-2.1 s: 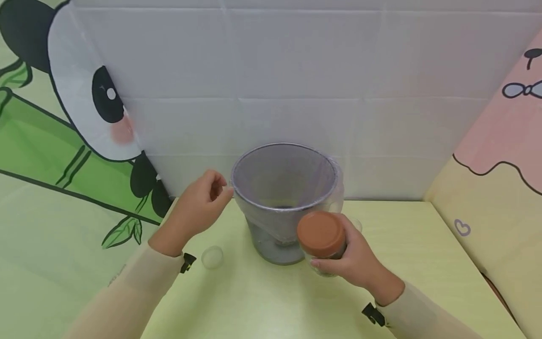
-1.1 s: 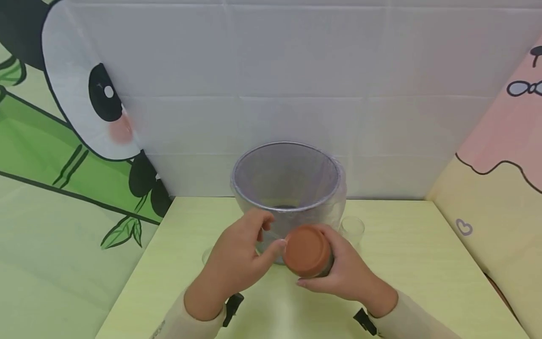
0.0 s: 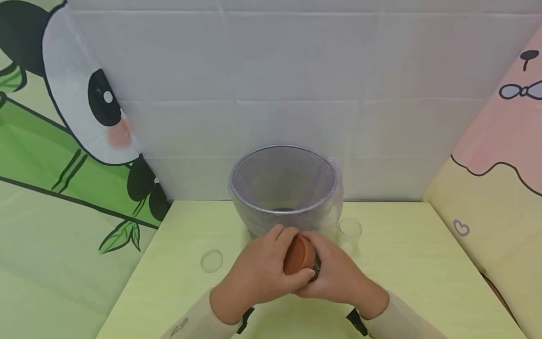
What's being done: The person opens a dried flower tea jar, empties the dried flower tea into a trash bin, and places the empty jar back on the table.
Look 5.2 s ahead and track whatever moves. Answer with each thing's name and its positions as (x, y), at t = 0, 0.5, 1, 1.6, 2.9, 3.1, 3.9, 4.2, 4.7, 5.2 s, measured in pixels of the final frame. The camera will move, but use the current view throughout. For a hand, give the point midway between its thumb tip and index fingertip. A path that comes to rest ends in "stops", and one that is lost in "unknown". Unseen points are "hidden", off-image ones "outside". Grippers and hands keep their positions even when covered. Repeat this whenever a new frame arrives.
clear jar for dried flower tea: (313, 263) (316, 264) (321, 269) (320, 277) (319, 269) (319, 272) (326, 278) stops
round brown jar lid: (298, 256) (302, 259) (307, 264) (306, 272) (304, 264) (303, 267) (307, 273) (307, 276) (304, 278) (301, 273)
left hand: (297, 253) (302, 256) (313, 266) (307, 284) (304, 259) (303, 262) (299, 283) (297, 277) (298, 282) (301, 275)
right hand: (282, 260) (287, 259) (289, 264) (285, 275) (286, 265) (285, 268) (292, 274) (290, 278) (290, 279) (289, 274)

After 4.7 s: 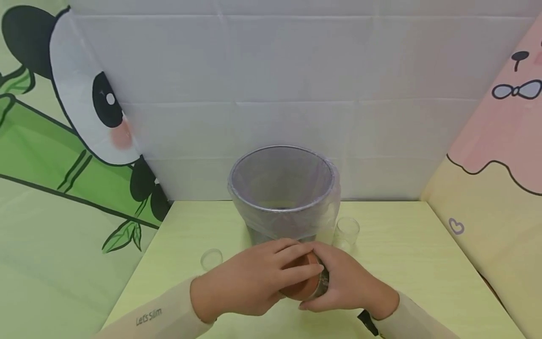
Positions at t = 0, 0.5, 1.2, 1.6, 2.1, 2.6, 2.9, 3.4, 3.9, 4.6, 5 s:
clear jar for dried flower tea: (323, 277) (320, 274) (317, 270) (315, 266) (315, 265) (307, 263) (305, 261) (311, 259) (316, 259) (324, 257) (322, 258)
round brown jar lid: (302, 274) (299, 270) (299, 265) (298, 262) (297, 259) (277, 250) (258, 248) (209, 258) (185, 257) (183, 263) (178, 265)
left hand: (296, 278) (299, 271) (303, 262) (300, 255) (298, 250) (279, 241) (261, 241) (213, 252) (187, 248) (181, 256) (177, 259)
right hand: (287, 275) (287, 271) (286, 267) (283, 263) (285, 263) (289, 263) (289, 263) (294, 261) (299, 260) (308, 257) (305, 257)

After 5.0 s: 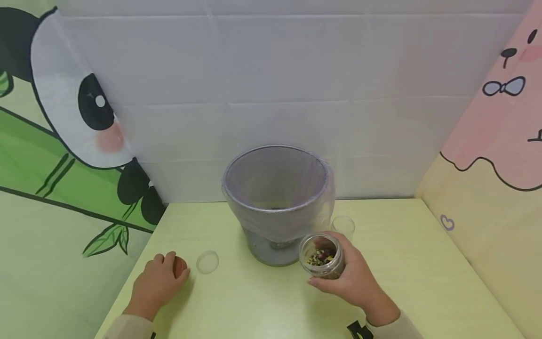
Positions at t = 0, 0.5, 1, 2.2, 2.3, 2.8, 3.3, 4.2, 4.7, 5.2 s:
clear jar for dried flower tea: (323, 256) (324, 256) (324, 258) (327, 258) (326, 258) (324, 265) (324, 264) (335, 270) stops
round brown jar lid: (176, 268) (178, 272) (175, 277) (175, 277) (174, 277) (163, 289) (163, 289) (163, 289) hidden hidden
left hand: (174, 263) (176, 266) (174, 270) (173, 272) (173, 271) (171, 245) (186, 216) (216, 180) (214, 170) (217, 178)
right hand: (306, 256) (308, 254) (307, 256) (310, 256) (310, 257) (306, 262) (307, 262) (317, 266) stops

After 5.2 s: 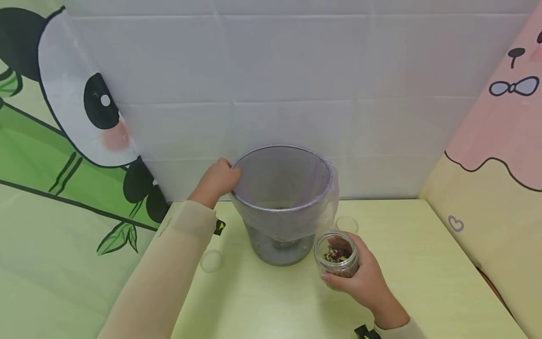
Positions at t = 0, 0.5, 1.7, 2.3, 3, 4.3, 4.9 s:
clear jar for dried flower tea: (336, 254) (337, 255) (341, 250) (342, 250) (357, 236) (351, 198) (346, 179)
right hand: (321, 253) (321, 253) (325, 249) (326, 247) (341, 235) (333, 196) (328, 177)

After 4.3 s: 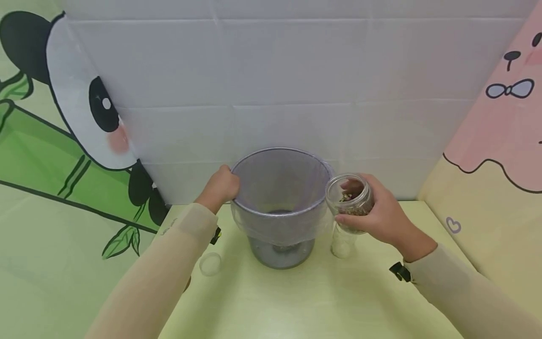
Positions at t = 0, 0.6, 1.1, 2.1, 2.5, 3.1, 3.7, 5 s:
clear jar for dried flower tea: (351, 200) (346, 181) (339, 167) (331, 165) (329, 165) stops
right hand: (333, 198) (328, 179) (324, 170) (319, 169) (317, 167) (315, 165) (313, 161) (317, 168)

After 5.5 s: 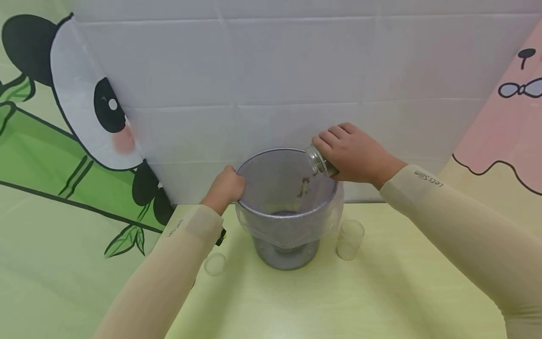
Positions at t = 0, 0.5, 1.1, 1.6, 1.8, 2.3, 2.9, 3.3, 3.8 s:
right hand: (317, 161) (314, 159) (311, 156) (313, 149) (317, 151) (315, 140) (313, 138) (309, 139) unknown

